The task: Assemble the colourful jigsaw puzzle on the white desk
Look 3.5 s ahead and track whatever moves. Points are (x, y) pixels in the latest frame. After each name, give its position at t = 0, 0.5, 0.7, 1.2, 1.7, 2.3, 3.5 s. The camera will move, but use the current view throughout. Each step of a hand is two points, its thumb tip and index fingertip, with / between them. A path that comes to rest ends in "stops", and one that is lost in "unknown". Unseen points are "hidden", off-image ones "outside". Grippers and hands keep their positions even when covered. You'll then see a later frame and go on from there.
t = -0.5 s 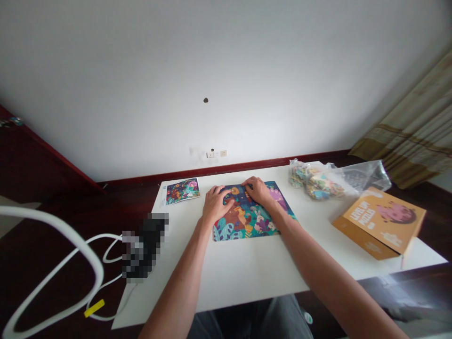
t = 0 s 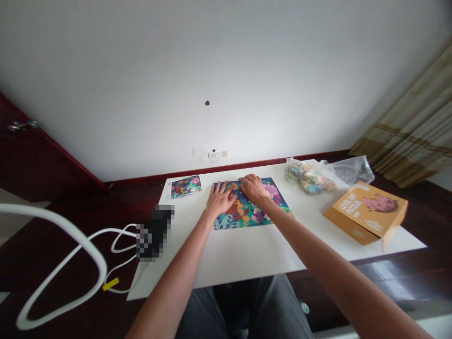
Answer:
colourful jigsaw puzzle: (249, 203) (243, 210) (236, 214) (236, 214) (237, 209) stops
left hand: (236, 197)/(235, 186) (232, 203)/(230, 189) (227, 207)/(223, 192) (235, 202)/(232, 188) (233, 196)/(236, 189) (224, 219)/(221, 199) (231, 222)/(224, 200)
right hand: (241, 184)/(239, 182) (256, 199)/(257, 186) (248, 202)/(251, 188) (239, 203)/(244, 187) stops

